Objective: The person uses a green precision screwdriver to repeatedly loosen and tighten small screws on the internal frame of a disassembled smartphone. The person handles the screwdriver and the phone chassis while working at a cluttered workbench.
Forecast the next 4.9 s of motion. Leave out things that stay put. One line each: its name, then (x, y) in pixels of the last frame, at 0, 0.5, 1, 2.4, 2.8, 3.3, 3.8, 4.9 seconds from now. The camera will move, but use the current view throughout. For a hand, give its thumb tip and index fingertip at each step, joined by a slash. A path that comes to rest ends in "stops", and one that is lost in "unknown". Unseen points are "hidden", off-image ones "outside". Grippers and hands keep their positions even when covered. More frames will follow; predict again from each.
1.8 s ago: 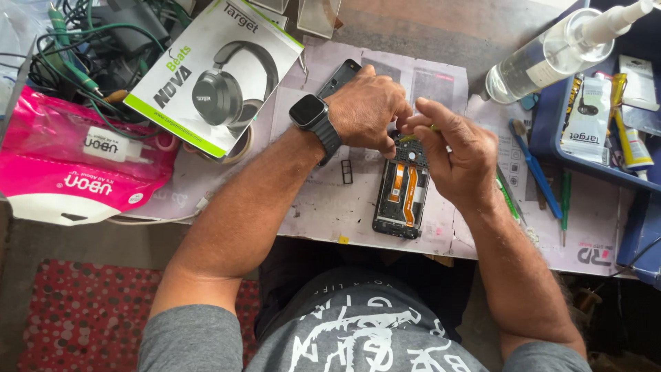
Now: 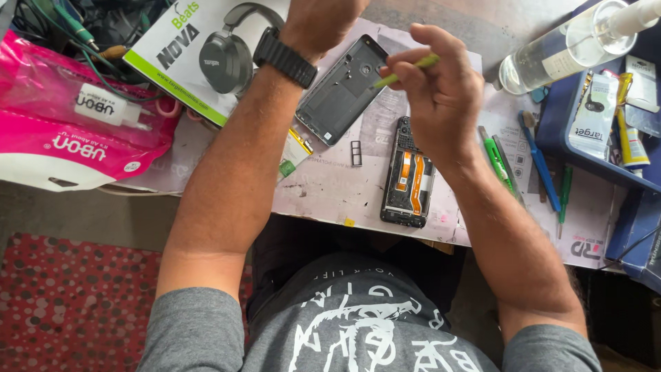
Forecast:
green precision screwdriver: (407, 70) (368, 61) (428, 63) (515, 79) (515, 80) (512, 80) (510, 83) (440, 145)
right hand: (406, 61)/(420, 36) (359, 52)/(370, 21) (428, 51)/(452, 22) (523, 78)/(572, 54) (522, 78)/(566, 54) (517, 76)/(562, 53) (511, 78)/(557, 56) (423, 145)/(452, 118)

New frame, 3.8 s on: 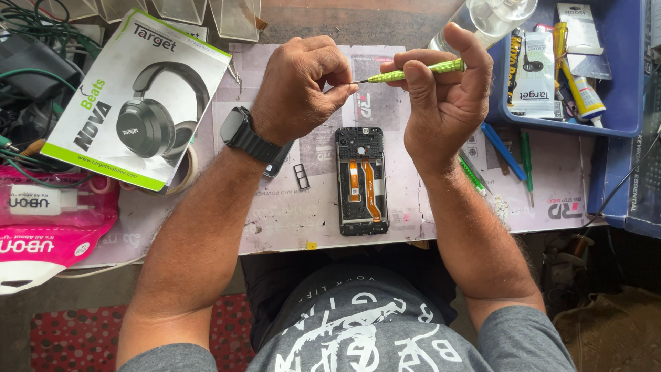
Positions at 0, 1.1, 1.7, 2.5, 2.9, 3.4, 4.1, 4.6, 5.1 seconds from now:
green precision screwdriver: (413, 73) (369, 150) (367, 149) (365, 152) (365, 152) (364, 151) stops
left hand: (358, 88)/(345, 85) (341, 136)/(332, 115) (342, 135)/(333, 114) (343, 137)/(332, 117) (343, 138)/(332, 117) (342, 139)/(332, 117) (330, 129)/(338, 124) (329, 128)/(336, 124) (332, 146)/(340, 140)
right hand: (412, 69)/(447, 36) (356, 153)/(369, 123) (352, 152)/(363, 122) (353, 155)/(361, 127) (351, 155)/(360, 128) (353, 154)/(362, 126) (361, 148)/(372, 117) (355, 150)/(366, 119) (356, 150)/(366, 120)

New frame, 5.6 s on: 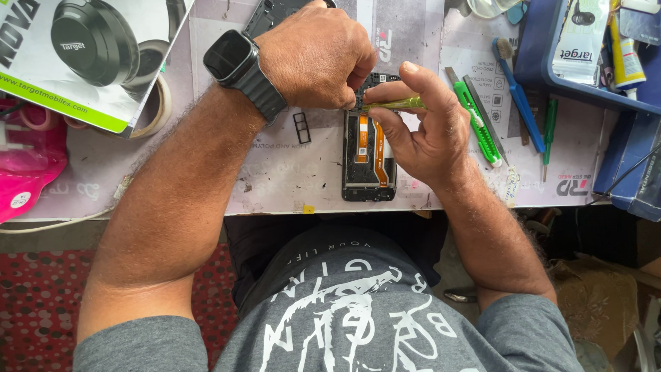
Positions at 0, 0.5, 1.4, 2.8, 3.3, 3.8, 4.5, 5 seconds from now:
green precision screwdriver: (399, 104) (405, 103) (391, 106) (410, 92) (408, 96) (416, 94) (412, 98) (389, 102)
left hand: (347, 99)/(350, 84) (344, 96)/(348, 82) (346, 100)/(348, 84) (357, 92)/(386, 64) (354, 88)/(378, 64) (353, 87)/(376, 64) (352, 88)/(374, 65) (371, 90)/(370, 74)
right hand: (374, 109)/(407, 66) (382, 108)/(422, 64) (368, 110)/(399, 67) (399, 92)/(416, 42) (384, 94)/(400, 55) (395, 91)/(412, 55) (382, 101)/(405, 58) (393, 93)/(395, 51)

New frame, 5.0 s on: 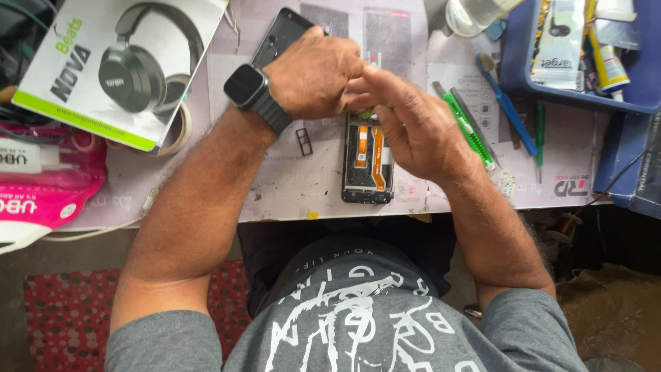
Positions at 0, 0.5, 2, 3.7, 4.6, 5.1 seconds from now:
green precision screwdriver: (370, 112) hidden hidden (364, 116) (305, 31) (349, 24)
left hand: (362, 108)/(361, 94) (359, 108)/(356, 88) (362, 109)/(355, 86) (353, 61)/(351, 44) unknown
right hand: (374, 105)/(368, 68) (361, 120)/(364, 86) (365, 114)/(368, 80) (354, 112)/(360, 83) (293, 27)/outside (339, 16)/outside

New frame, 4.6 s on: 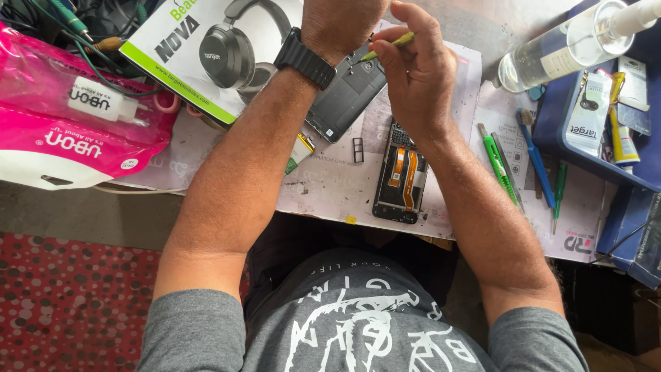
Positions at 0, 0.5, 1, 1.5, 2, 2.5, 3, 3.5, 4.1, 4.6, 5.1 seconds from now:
green precision screwdriver: (386, 48) (429, 50) (494, 70) (498, 75) (495, 79) (498, 90) (497, 94) (487, 83) (502, 84) (498, 83) (506, 90)
right hand: (376, 42)/(397, 14) (421, 43)/(449, 17) (508, 58)/(538, 31) (508, 67)/(540, 45) (497, 74)/(535, 52) (497, 86)/(537, 62) (489, 87)/(526, 67) (477, 75)/(510, 53) (521, 72)/(544, 50) (514, 73)/(539, 49) (518, 82)/(550, 63)

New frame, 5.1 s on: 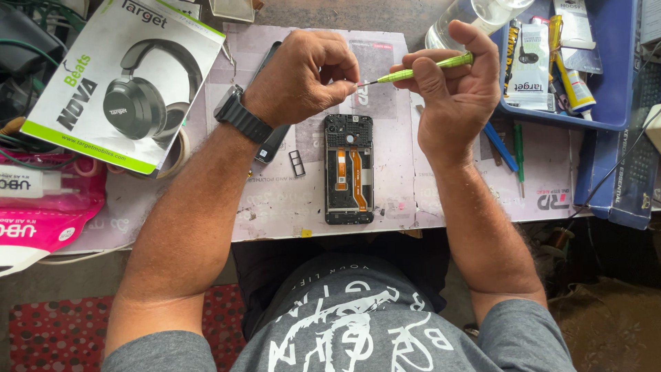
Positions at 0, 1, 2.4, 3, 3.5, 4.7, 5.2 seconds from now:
green precision screwdriver: (417, 71) (423, 76) (414, 82) (421, 83) (421, 85) (415, 88) (411, 112)
left hand: (356, 87)/(354, 85) (362, 90)/(356, 87) (364, 97)/(349, 92) (364, 100)/(350, 92) (367, 101)/(353, 94) (360, 111)/(351, 91) (345, 117)/(343, 107)
right hand: (424, 61)/(450, 34) (427, 72)/(459, 43) (413, 77)/(447, 51) (423, 81)/(460, 45) (422, 83)/(459, 47) (412, 86)/(447, 54) (403, 112)/(431, 85)

